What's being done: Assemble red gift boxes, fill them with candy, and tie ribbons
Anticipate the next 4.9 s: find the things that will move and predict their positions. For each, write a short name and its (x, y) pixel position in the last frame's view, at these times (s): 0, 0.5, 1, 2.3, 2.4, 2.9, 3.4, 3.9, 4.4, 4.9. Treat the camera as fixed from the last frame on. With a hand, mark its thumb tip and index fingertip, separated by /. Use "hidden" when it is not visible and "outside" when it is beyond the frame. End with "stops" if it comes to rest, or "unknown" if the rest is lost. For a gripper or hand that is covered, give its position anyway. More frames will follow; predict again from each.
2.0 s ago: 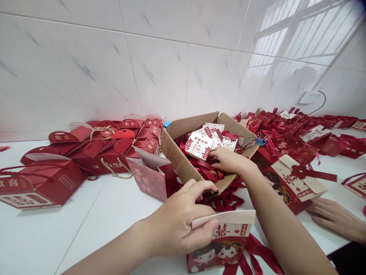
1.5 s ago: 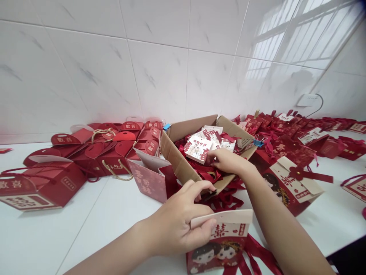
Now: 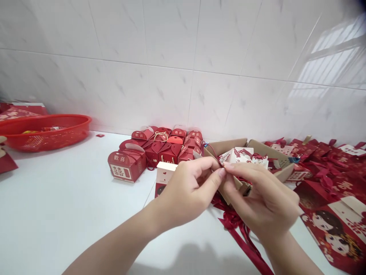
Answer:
red and cream gift box with cartoon couple: (165, 180) (165, 180) (165, 180) (180, 209) (181, 211) (182, 228) (183, 229) (183, 229) (184, 230) (182, 226)
dark red handle strap: (221, 162) (213, 149) (215, 170) (174, 180) (176, 182) (176, 199) (176, 201) (175, 201) (176, 198) (174, 192)
left hand: (227, 171)/(222, 188) (217, 173)/(212, 191) (206, 175)/(201, 187) (176, 195)/(180, 198) (176, 196)/(182, 199) (179, 210)/(188, 212) (180, 209)/(191, 206) (181, 210)/(191, 206) (184, 209)/(190, 198) (182, 202)/(188, 187)
right hand: (228, 176)/(226, 168) (225, 178)/(225, 175) (221, 176)/(217, 180) (196, 183)/(194, 183) (195, 184)/(193, 184) (191, 199)/(191, 197) (193, 203)/(191, 201) (192, 203)/(191, 201) (193, 204)/(192, 203) (193, 211)/(186, 194)

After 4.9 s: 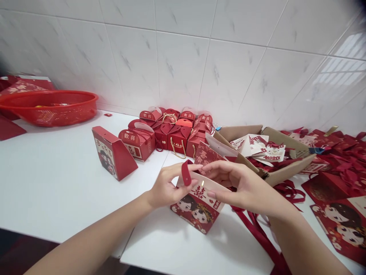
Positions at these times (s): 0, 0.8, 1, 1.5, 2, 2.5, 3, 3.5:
red and cream gift box with cartoon couple: (197, 203) (196, 211) (195, 207) (194, 202) (194, 200) (190, 201) stops
dark red handle strap: (186, 171) (186, 158) (187, 160) (187, 163) (187, 162) (187, 163) (188, 168) (189, 170)
left hand: (194, 181)/(201, 168) (182, 165)/(187, 167) (182, 160)/(188, 173) (194, 173)/(196, 168) (192, 171)/(192, 171) (191, 172)/(187, 166) (190, 172)/(191, 159) (193, 180)/(193, 158)
right hand: (209, 190)/(200, 174) (199, 172)/(202, 169) (202, 171)/(205, 169) (202, 172)/(203, 170) (201, 173)/(202, 171) (197, 179)/(199, 173) (196, 179)/(199, 174) (199, 176)/(200, 175)

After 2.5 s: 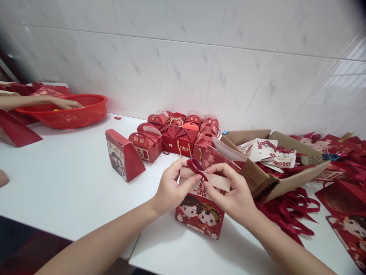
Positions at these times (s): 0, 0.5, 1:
dark red handle strap: (196, 167) (197, 172) (199, 174)
left hand: (200, 176)/(196, 170) (199, 176)/(200, 163) (202, 184)/(203, 162)

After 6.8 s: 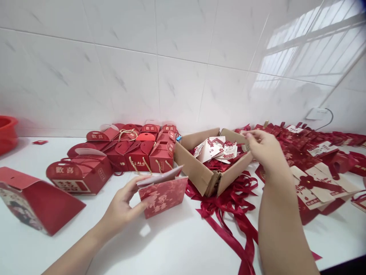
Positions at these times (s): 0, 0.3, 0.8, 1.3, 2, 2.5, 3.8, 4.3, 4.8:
red floral gift box with gold characters: (164, 193) (166, 198) (164, 200) (166, 200) (157, 200) (148, 207) (133, 211) stops
dark red handle strap: hidden hidden hidden (223, 131) (202, 139) (164, 175) (151, 201) (134, 252) (130, 259)
left hand: (152, 197)/(152, 179) (148, 207)/(160, 196) (151, 209)/(159, 196) (151, 210)/(151, 188) (141, 191)/(127, 169) (131, 196)/(140, 195) (124, 203)/(127, 194) (124, 216)/(131, 213) (129, 243)/(130, 218)
right hand: (249, 137)/(242, 136) (240, 138)/(230, 134) (230, 134)/(231, 133) (222, 132)/(224, 133) (209, 141)/(214, 138) (159, 194)/(164, 181) (155, 216)/(135, 213) (164, 200)/(144, 204) (125, 245)/(130, 231)

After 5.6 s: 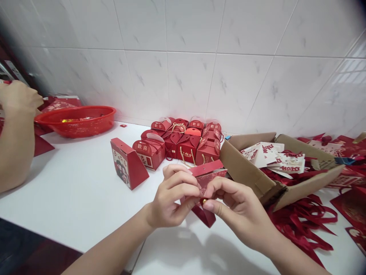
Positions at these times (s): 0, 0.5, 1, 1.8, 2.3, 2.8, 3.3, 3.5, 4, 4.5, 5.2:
red floral gift box with gold characters: (205, 178) (205, 178) (201, 187) (203, 189) (201, 191) (199, 192) (202, 192) (204, 192) (207, 191) (208, 193) (202, 207)
dark red handle strap: (206, 215) (207, 206) (226, 207) (230, 216) (220, 189) (212, 190) (199, 183) (196, 182) (196, 186) (193, 195) (192, 177)
left hand: (196, 194)/(200, 199) (196, 193)/(199, 188) (198, 180)/(200, 168) (189, 171)/(203, 168) (197, 185)/(202, 180) (199, 184)/(203, 170) (212, 201)/(201, 174) (208, 192)/(195, 165) (195, 189)/(191, 185) (191, 208)/(181, 200) (176, 165)/(176, 168)
right hand: (203, 203)/(207, 202) (208, 197)/(211, 200) (218, 204)/(220, 203) (221, 215)/(224, 215) (222, 184)/(225, 182) (210, 183)/(210, 184) (208, 181)/(211, 178) (208, 179)/(216, 184) (210, 174)/(218, 182) (212, 175)/(218, 182) (207, 193)/(213, 200)

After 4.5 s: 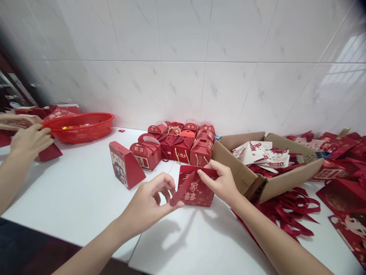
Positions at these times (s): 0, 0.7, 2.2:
red floral gift box with gold characters: (196, 187) (189, 197) (184, 195)
dark red handle strap: (183, 189) (179, 171) (184, 187)
left hand: (180, 200)/(172, 193) (163, 160)/(163, 162) (185, 188)/(190, 188)
right hand: (201, 171)/(207, 177) (194, 186)/(199, 192) (194, 193)/(192, 199)

